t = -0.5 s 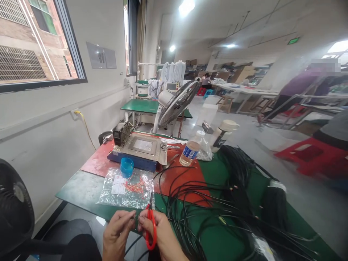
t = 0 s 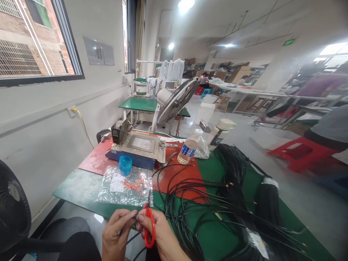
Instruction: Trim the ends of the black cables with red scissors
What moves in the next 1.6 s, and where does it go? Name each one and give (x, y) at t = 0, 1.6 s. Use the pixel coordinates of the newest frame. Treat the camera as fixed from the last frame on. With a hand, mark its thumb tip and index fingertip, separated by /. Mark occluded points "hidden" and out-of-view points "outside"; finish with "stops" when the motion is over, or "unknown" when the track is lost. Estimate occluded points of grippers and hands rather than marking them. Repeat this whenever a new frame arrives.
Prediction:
right hand: (138, 214)/(139, 221) (138, 220)/(140, 213)

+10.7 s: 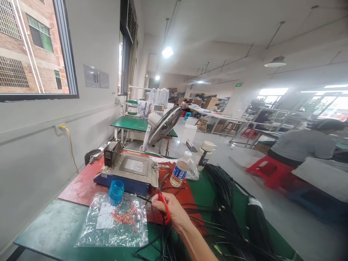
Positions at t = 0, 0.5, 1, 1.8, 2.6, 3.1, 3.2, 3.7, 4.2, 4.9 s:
red-handled scissors: (163, 205) (264, 215) outside outside outside outside outside outside outside outside
single black cable: (158, 210) (223, 233) hidden hidden hidden hidden hidden hidden hidden hidden
right hand: (152, 202)/(154, 205) (253, 209)/(254, 216) outside outside unknown

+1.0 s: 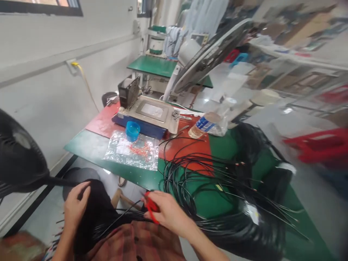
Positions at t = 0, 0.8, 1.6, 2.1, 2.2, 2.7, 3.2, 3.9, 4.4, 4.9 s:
red-handled scissors: (151, 206) (127, 208) (135, 197) (142, 188) (145, 185) (149, 180) (147, 193) (149, 183) (147, 166) (143, 173)
bunch of black cables: hidden (92, 224) (96, 211) (113, 197) (115, 195) (112, 188) (115, 182) (120, 173) (119, 173) (119, 176)
single black cable: hidden hidden hidden (127, 204) (128, 201) (124, 190) (128, 185) (131, 175) (132, 175) (133, 180)
left hand: (89, 188)/(90, 183) (109, 225)/(114, 229) (100, 195)/(97, 189) (132, 199)/(124, 199) (133, 196)/(127, 197) (125, 182)/(127, 187) (129, 176)/(130, 179) (134, 169)/(134, 170) (133, 171)/(134, 169) (134, 174)/(136, 181)
right hand: (147, 210)/(149, 206) (121, 219)/(124, 213) unknown

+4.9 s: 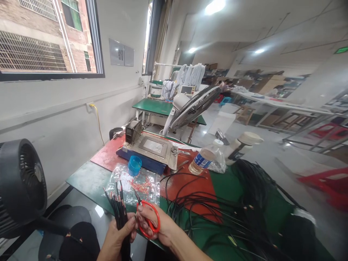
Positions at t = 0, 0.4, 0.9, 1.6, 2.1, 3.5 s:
red-handled scissors: (145, 215) (145, 220) (146, 224) (146, 226) (146, 227) (146, 233)
bunch of black cables: (121, 217) (121, 220) (122, 222) (122, 224) (121, 225) (119, 226)
single black cable: (134, 223) (134, 227) (135, 227) (136, 229) (136, 230) (133, 228)
left hand: (136, 215)/(137, 225) (135, 217)/(135, 234) (136, 220)/(137, 232) (136, 222)/(137, 233) (136, 223)/(137, 229) (131, 219)/(130, 215)
right hand: (137, 204)/(140, 221) (137, 210)/(140, 228) (140, 211)/(139, 231) (140, 211)/(140, 232) (139, 214)/(139, 232) (139, 227)/(135, 225)

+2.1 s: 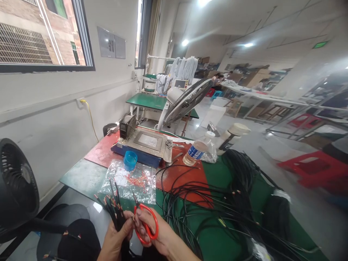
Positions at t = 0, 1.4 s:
left hand: (133, 216)/(135, 222) (128, 212)/(127, 209)
right hand: (136, 208)/(136, 224) (136, 220)/(132, 218)

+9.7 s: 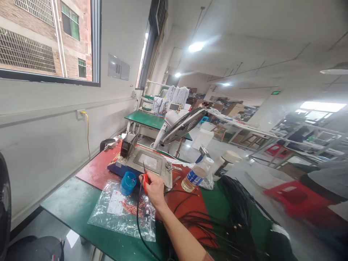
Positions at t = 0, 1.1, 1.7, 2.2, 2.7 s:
red-handled scissors: (146, 180) (180, 205) (257, 228) outside (139, 258)
single black cable: (138, 217) (202, 253) (214, 237) hidden hidden
right hand: (142, 176)/(143, 183) (176, 196)/(178, 208) (253, 224)/(254, 233) (160, 260)/(157, 256) (126, 259)/outside

